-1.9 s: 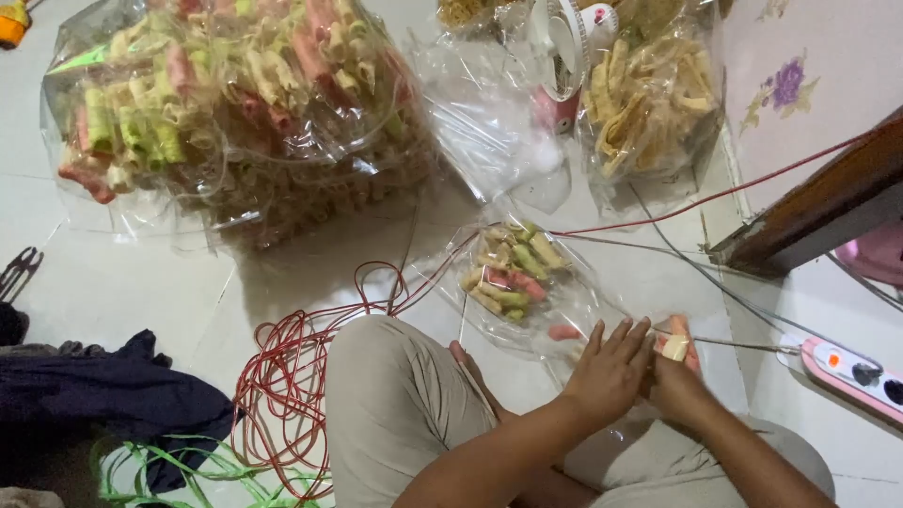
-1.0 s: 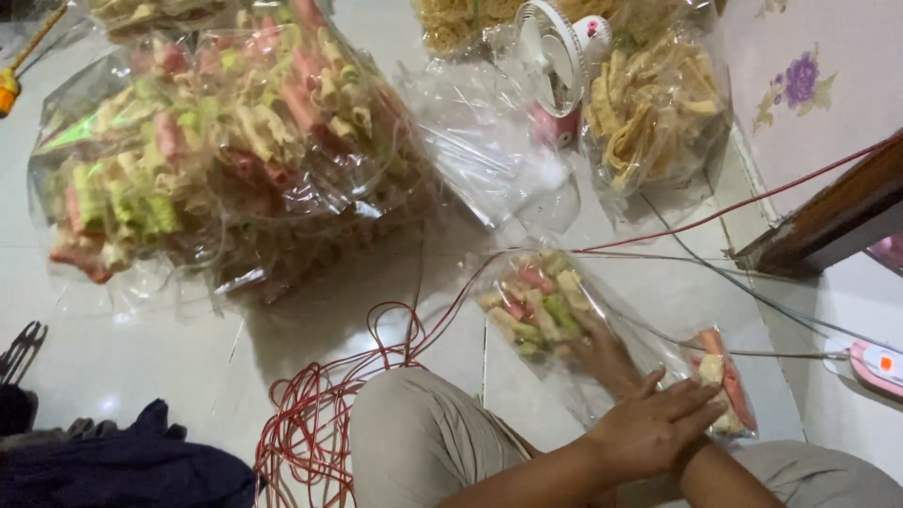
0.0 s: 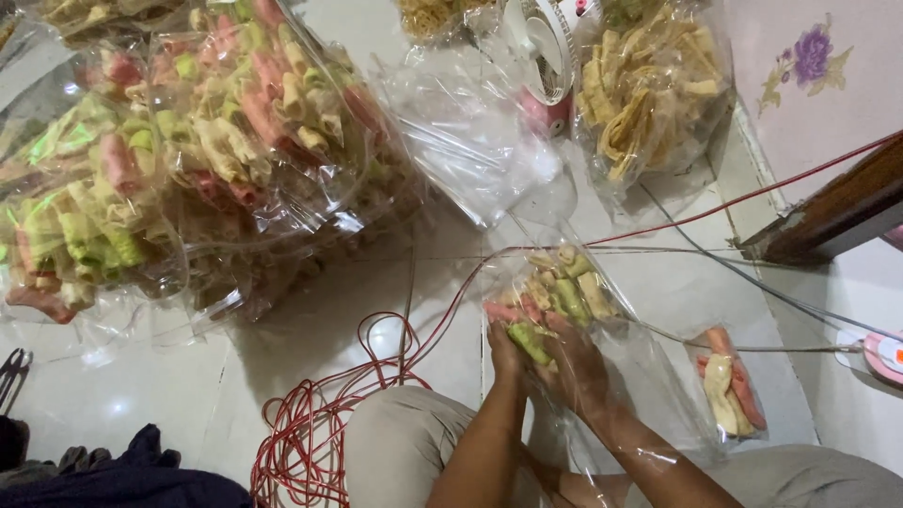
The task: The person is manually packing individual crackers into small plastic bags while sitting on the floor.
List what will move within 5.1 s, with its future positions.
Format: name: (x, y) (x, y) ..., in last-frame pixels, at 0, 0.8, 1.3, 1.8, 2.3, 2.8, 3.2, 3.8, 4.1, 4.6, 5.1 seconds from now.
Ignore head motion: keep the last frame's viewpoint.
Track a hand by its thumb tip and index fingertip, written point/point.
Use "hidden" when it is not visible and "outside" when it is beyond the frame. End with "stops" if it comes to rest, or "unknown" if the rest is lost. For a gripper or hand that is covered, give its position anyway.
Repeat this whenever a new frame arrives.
clear plastic bag of cracker packets: (581, 346) (578, 348) (581, 352) (590, 352) (594, 356) (591, 339) (580, 347) (592, 348) (603, 352) stops
small packet of green and pink crackers: (525, 332) (524, 330) (531, 338) (541, 338) (550, 334) (539, 318) stops
small packet of pink and cream crackers: (728, 385) (728, 385) (728, 385) (728, 385) (728, 385) (728, 385) (728, 385) (753, 343) (746, 401) (725, 408) (772, 396)
left hand: (496, 306)/(497, 311) (494, 311)/(493, 321) (493, 316)/(495, 320) (499, 320)/(498, 326) (507, 323)/(507, 319) (507, 308)/(504, 315) (502, 323)/(512, 319) (544, 330)/(515, 303) (722, 449)/(697, 362) (683, 438)/(661, 376) (688, 449)/(661, 379)
right hand: (531, 365)/(542, 335) (551, 358)/(545, 318) (565, 340)/(573, 331) (573, 330)/(580, 317) (549, 377)/(551, 334) (531, 361)/(527, 323) (749, 449)/(731, 457) (719, 340)/(751, 321) (725, 399)/(735, 355) (754, 366)/(693, 338) (774, 380)/(735, 334)

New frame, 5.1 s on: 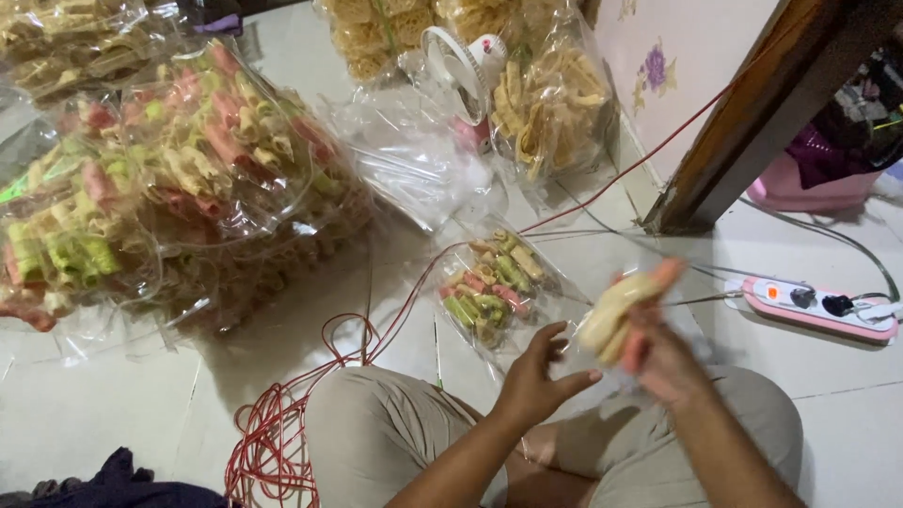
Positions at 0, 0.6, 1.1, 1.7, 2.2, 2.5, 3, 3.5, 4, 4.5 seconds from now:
clear plastic bag of cracker packets: (505, 308) (517, 316) (528, 309) (518, 311) (514, 304) (510, 302) (495, 304) (521, 320) stops
small packet of pink and cream crackers: (625, 317) (615, 429) (618, 321) (622, 325) (572, 322) (545, 321) (525, 332) (504, 348) (493, 347) (494, 348)
left hand: (588, 382)/(568, 333) (552, 398)/(589, 372) (558, 323)/(583, 282) (588, 312)/(604, 293) (604, 329)/(608, 283) (613, 332)/(613, 288) (594, 355)/(594, 309) (453, 328)/(487, 322) (441, 316)/(464, 322) (448, 328)/(451, 336)
right hand: (634, 312)/(617, 290) (637, 430)/(614, 401) (643, 348)/(643, 317) (625, 340)/(639, 318) (619, 347)/(617, 339) (586, 352)/(579, 337) (547, 348)/(534, 323) (520, 360)/(512, 327) (489, 357)/(486, 338) (503, 326)/(498, 314)

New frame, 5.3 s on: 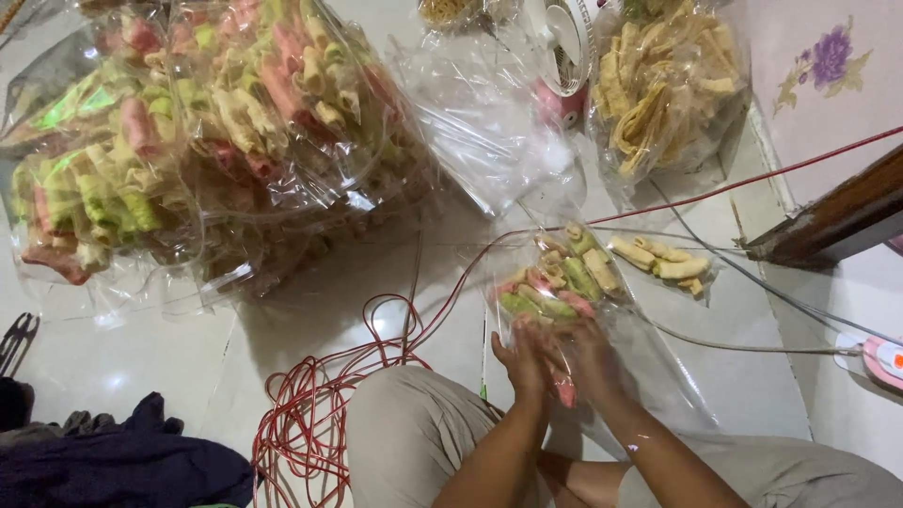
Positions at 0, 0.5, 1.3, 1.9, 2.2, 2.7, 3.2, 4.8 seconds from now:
small packet of pink and cream crackers: (555, 367) (563, 370) (559, 383) (544, 367) (533, 360) (532, 357) (532, 355) (544, 375)
right hand: (550, 349)/(551, 337) (548, 340)/(545, 327) (537, 352)/(534, 326) (549, 381)/(542, 354) (545, 360)/(549, 331) (528, 384)/(529, 336) (535, 393)/(535, 341) (576, 348)/(583, 356)

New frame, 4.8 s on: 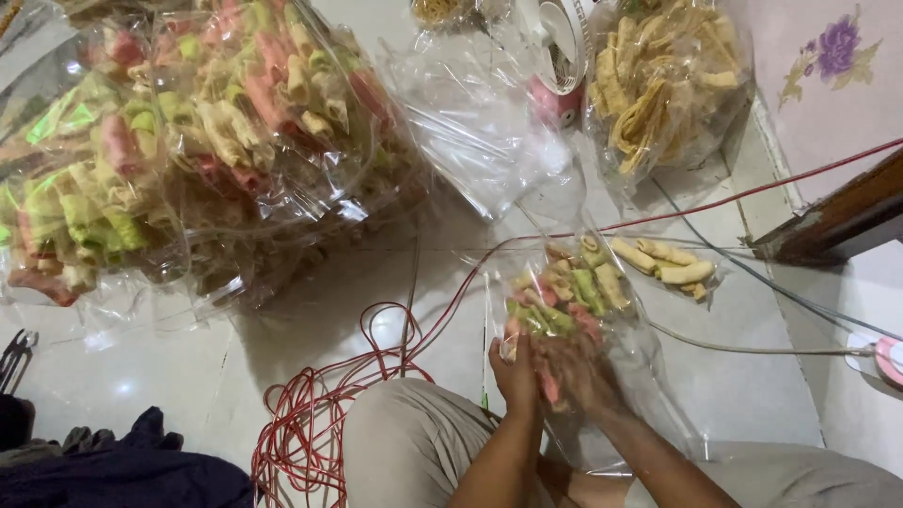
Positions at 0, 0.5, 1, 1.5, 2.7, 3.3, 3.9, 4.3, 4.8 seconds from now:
clear plastic bag of cracker packets: (586, 346) (584, 343) (593, 341) (587, 349) (598, 340) (599, 341) (604, 342) (598, 344) (595, 356)
small packet of pink and cream crackers: (545, 375) (547, 381) (537, 344) (537, 372) (536, 332) (554, 331) stops
left hand: (522, 339)/(499, 340) (521, 318)/(486, 325) (533, 345)/(499, 337) (514, 332)/(493, 336) (538, 323)/(498, 303) (548, 329)/(536, 303) (551, 325)/(536, 301) (551, 322)/(535, 295) (586, 325)/(576, 291)
right hand: (576, 347)/(584, 355) (546, 358)/(554, 343) (539, 343)/(526, 326) (559, 363)/(557, 347) (554, 374)/(547, 328) (557, 359)/(547, 334) (579, 350)/(583, 341) (578, 363)/(580, 348) (584, 357)/(584, 332)

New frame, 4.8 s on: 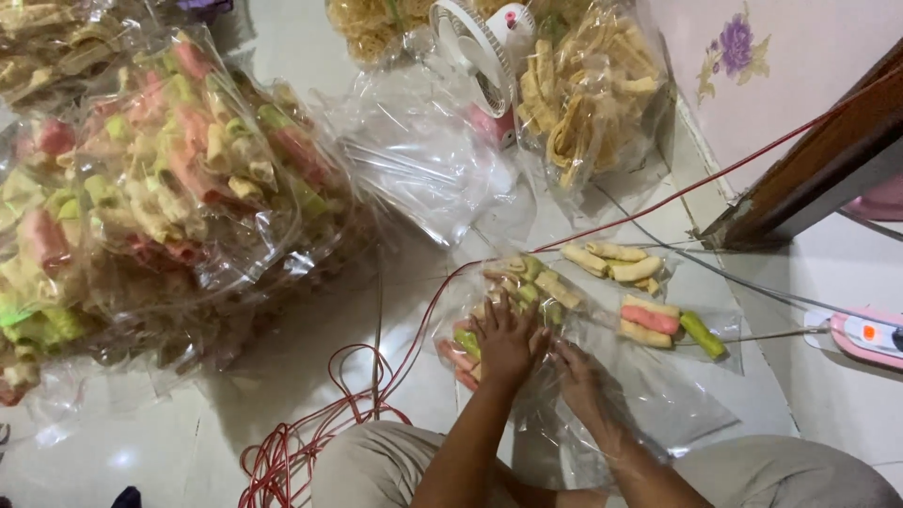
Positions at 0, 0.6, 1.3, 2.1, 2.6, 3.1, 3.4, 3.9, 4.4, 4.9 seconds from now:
clear plastic bag of cracker packets: (564, 360) (551, 364) (555, 369) (567, 337) (624, 342) (590, 365) (594, 363) (573, 358) (575, 376) (569, 384)
left hand: (548, 330)/(536, 298) (540, 337)/(529, 303) (548, 335)/(537, 304) (461, 273)/(444, 267) (474, 282)/(471, 287) (442, 348)/(442, 340) (446, 370)/(440, 373) (421, 372)/(416, 382) (470, 302)/(461, 287) (516, 313)/(508, 284)
right hand: (555, 361)/(553, 336) (552, 353)/(541, 328) (555, 340)/(552, 297) (550, 305)/(544, 267) (598, 303)/(559, 242) (593, 315)/(582, 296) (606, 298)/(584, 288) (602, 296)/(600, 283) (575, 346)/(568, 318) (553, 336)/(544, 324)

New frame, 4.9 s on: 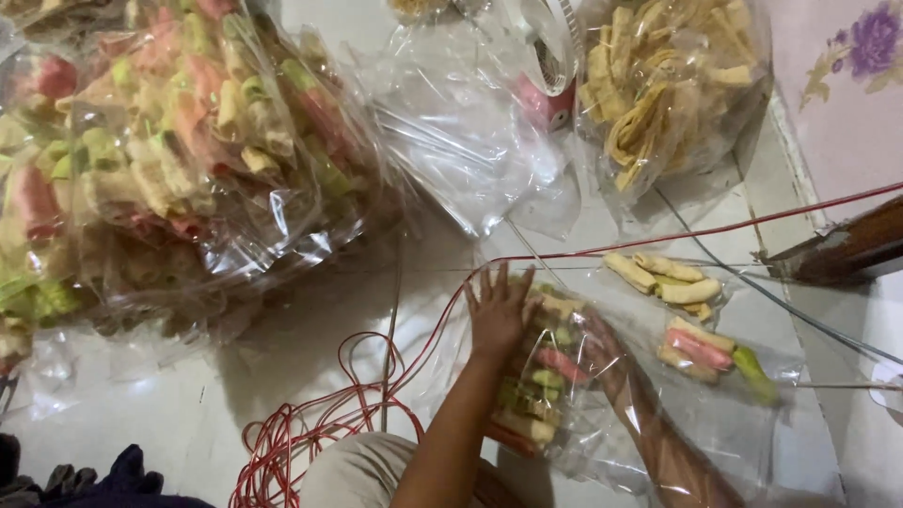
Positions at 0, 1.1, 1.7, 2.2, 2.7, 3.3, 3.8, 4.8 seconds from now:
clear plastic bag of cracker packets: (593, 388) (572, 390) (566, 375) (559, 356) (552, 346) (538, 340) (544, 359) (539, 348)
small packet of pink, cream and green crackers: (713, 356) (713, 356) (713, 356) (713, 356) (713, 356) (713, 356) (713, 356) (511, 373)
left hand: (543, 303)/(537, 269) (544, 301)/(530, 276) (569, 330)/(553, 292) (537, 342)/(523, 309) (516, 332)/(507, 301) (513, 328)/(506, 301) (519, 334)/(506, 300) (503, 373)/(508, 356)
right hand: (583, 337)/(572, 317) (578, 352)/(567, 344) (568, 372)/(569, 353) (528, 381)/(534, 364) (504, 392)/(509, 376) (536, 354)/(527, 344) (768, 438)/(752, 408) (534, 428)/(540, 367)

